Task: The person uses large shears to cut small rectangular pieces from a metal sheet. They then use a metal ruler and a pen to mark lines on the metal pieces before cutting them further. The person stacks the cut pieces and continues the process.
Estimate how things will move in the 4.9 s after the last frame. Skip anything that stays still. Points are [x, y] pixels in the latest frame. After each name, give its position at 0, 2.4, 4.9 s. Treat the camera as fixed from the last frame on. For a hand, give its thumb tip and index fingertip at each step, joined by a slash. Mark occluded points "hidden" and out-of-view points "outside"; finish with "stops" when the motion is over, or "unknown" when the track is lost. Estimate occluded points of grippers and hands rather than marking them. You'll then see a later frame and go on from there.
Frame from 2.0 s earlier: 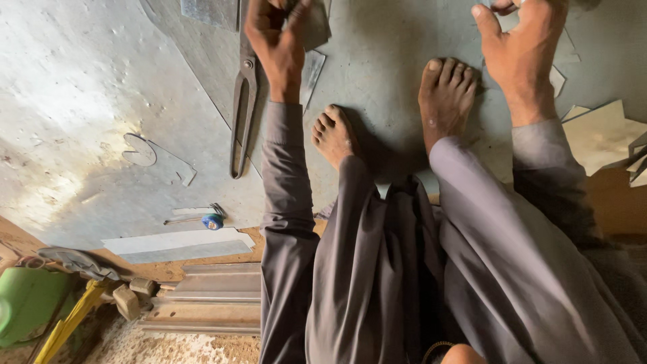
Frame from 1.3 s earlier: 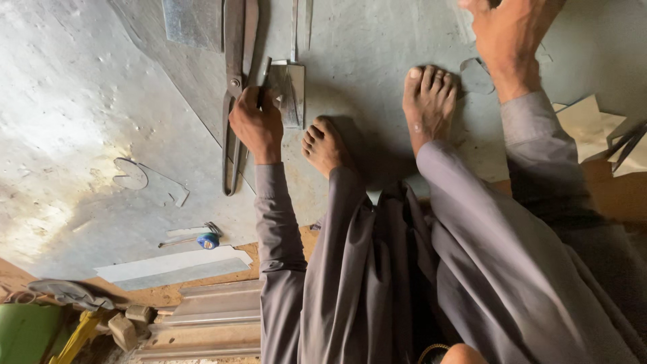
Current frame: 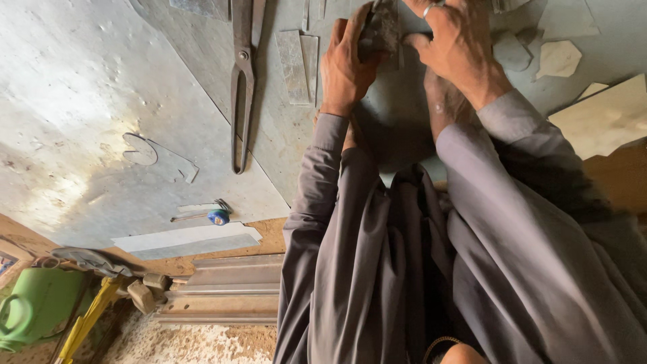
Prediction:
notched metal offcut: [382, 28] [396, 18] [391, 23]
left hand: [385, 52]/[366, 2] [338, 35]/[339, 62] [372, 56]/[368, 58]
right hand: [413, 38]/outside [408, 44]/[409, 13] [412, 41]/[399, 0]

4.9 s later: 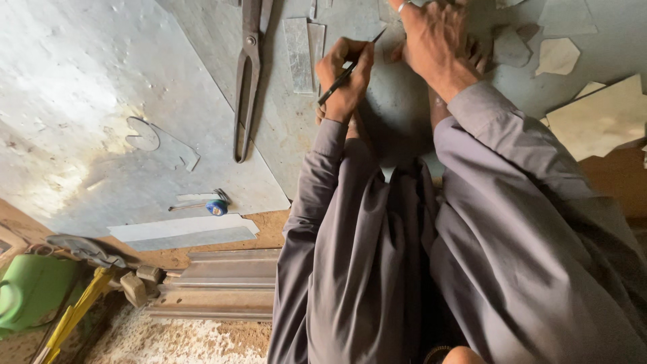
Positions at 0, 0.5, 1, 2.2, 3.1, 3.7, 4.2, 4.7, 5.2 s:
thin metal scriber: [351, 67] [358, 53] [397, 35] outside outside stops
notched metal offcut: [388, 12] hidden hidden outside [375, 4] outside stops
rectangular metal piece: hidden hidden hidden hidden hidden [384, 12] [372, 43] [373, 45] [403, 42]
rectangular metal piece: hidden hidden hidden hidden hidden hidden hidden outside [415, 29]
left hand: [370, 43]/[365, 45] [383, 30]/[377, 31] [395, 32]/[391, 37] [406, 17]/[387, 19] [387, 35]/[366, 36] [350, 39]/[328, 22] [375, 51]/[365, 48] [374, 50]/[368, 51] [404, 52]/[393, 41]

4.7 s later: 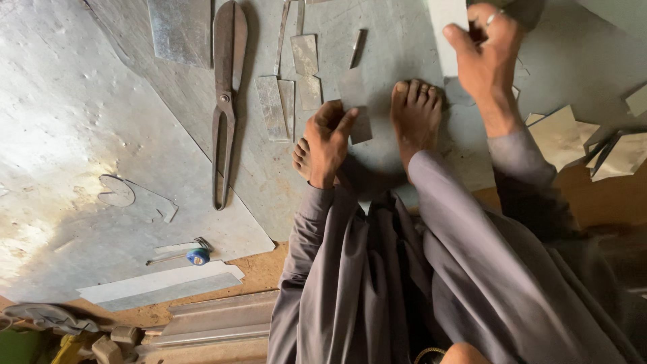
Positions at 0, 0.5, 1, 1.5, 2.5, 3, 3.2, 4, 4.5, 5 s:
rectangular metal piece: [355, 106] [375, 106] [356, 107] [378, 103] [427, 123] [440, 127] [476, 100] [584, 62] [597, 62] [597, 62]
rectangular metal piece: [449, 32] [391, 94] [360, 103] [377, 100] hidden hidden [419, 108] [554, 67] hidden hidden
rectangular metal piece: hidden hidden [449, 32] [420, 60] [388, 129] [395, 134] [419, 108] [554, 67] hidden hidden
left hand: [357, 111]/[351, 111] [383, 112]/[372, 103] [361, 110]/[353, 111] [376, 112]/[367, 97] [397, 149]/[386, 98] [381, 127]/[386, 97] [391, 134]/[393, 83] [299, 124]/[280, 115] [286, 115]/[263, 111] [285, 105]/[269, 112]
right hand: [446, 33]/[452, 35] [387, 108]/[388, 101] [447, 29]/[469, 9] [423, 65]/[430, 51] [385, 114]/[391, 98] [394, 127]/[391, 116] [436, 111]/[434, 103] [565, 69]/[559, 72] [533, 60]/[534, 56] [437, 26]/[463, 6]

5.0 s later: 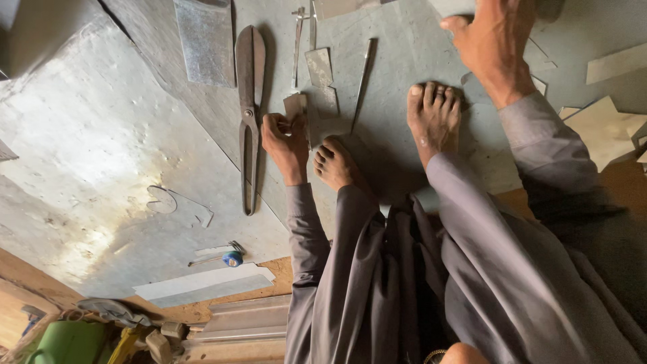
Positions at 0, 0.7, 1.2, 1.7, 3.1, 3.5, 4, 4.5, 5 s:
rectangular metal piece: [296, 111] [383, 111] [390, 107] [383, 100] [418, 112] [477, 74] [600, 32] [632, 43] [632, 43]
rectangular metal piece: [453, 10] [436, 75] [417, 104] [407, 102] [419, 113] [474, 75] [598, 32] hidden hidden
rectangular metal piece: [300, 118] [300, 118] [300, 118] [300, 118] [300, 118] [300, 118] [300, 118] [291, 105] [294, 107]
left hand: [302, 115]/[287, 123] [379, 116]/[373, 102] [393, 114]/[387, 107] [388, 112]/[382, 107] [404, 126]/[410, 91] [410, 137]/[373, 80] [294, 134]/[263, 122] [297, 124]/[274, 122] [296, 121]/[287, 121]
right hand: [448, 22]/outside [423, 72]/[433, 64] [410, 102]/[415, 103] [410, 95]/[412, 91] [414, 121]/[411, 94] [478, 85]/[482, 78] [611, 36]/[621, 28] [572, 30]/[588, 18] [430, 19]/[449, 0]

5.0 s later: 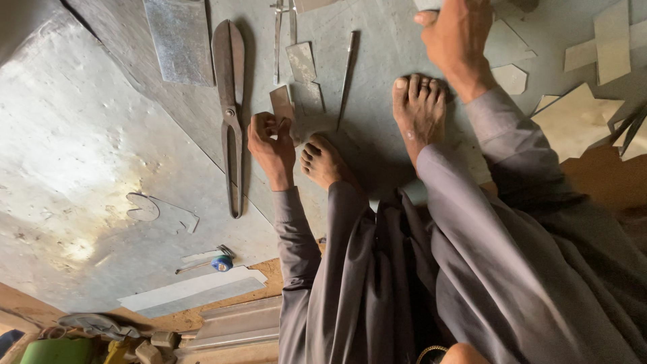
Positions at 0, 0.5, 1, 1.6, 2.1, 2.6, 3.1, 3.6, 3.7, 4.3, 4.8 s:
rectangular metal piece: [284, 107] [327, 93] [388, 87] [388, 105] [385, 124] [360, 147] [353, 188] [311, 221] [307, 221] [363, 131] [638, 19]
rectangular metal piece: [429, 6] [434, 16] [399, 67] [394, 90] [395, 117] hidden hidden hidden hidden [376, 112] [592, 25]
left hand: [285, 121]/[276, 121] [329, 102]/[320, 100] [389, 99]/[374, 81] [403, 151]/[383, 96] [398, 138]/[382, 112] [368, 135]/[354, 108] [366, 154]/[353, 129] [340, 171]/[322, 148] [332, 160]/[317, 141] [358, 165]/[301, 116] [331, 150]/[304, 131]
right hand: [423, 15]/outside [422, 17]/outside [390, 65]/[389, 59] [402, 83]/[400, 97] [405, 87]/[404, 93] [391, 84]/[389, 84] [387, 105]/[380, 99] [369, 119]/[356, 110] [366, 124]/[351, 113] [391, 108]/[391, 101] [596, 33]/[599, 33]

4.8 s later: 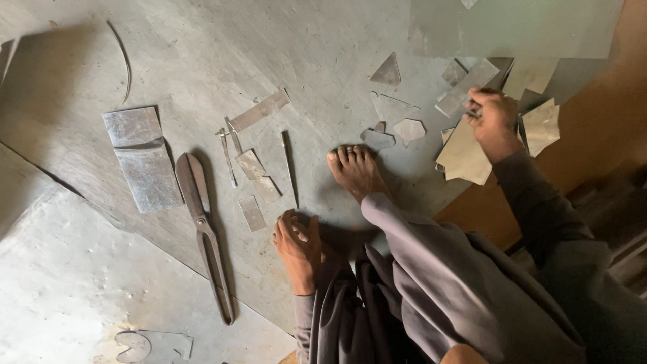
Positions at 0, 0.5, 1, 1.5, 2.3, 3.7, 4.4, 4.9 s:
large metal shears: [201, 221] [201, 221] [201, 221] [201, 221] [201, 221] [212, 270] [201, 272] [201, 272]
notched metal offcut: [257, 174] [257, 174] [257, 174] [261, 169] [159, 333] [148, 335] stops
rectangular metal piece: [467, 86] [465, 85] [447, 106] [447, 106] [447, 106] [447, 106] [447, 106] hidden
small metal rectangle: [252, 212] [252, 212] [252, 212] [252, 212] [252, 212] [252, 212] [250, 188] [250, 213]
left hand: [316, 218]/[291, 209] [320, 215]/[303, 208] [315, 200]/[302, 197] [278, 181]/[262, 188] [193, 332]/[197, 328] [236, 268]/[236, 274] [255, 202]/[241, 201] [251, 226]/[243, 227]
right hand: [471, 90]/[474, 89] [475, 88]/[475, 90] [483, 93]/[485, 90] [367, 148]/[369, 142] [369, 147]/[372, 143] [377, 136]/[382, 128] [374, 134]/[379, 124] [195, 130]/[184, 112]

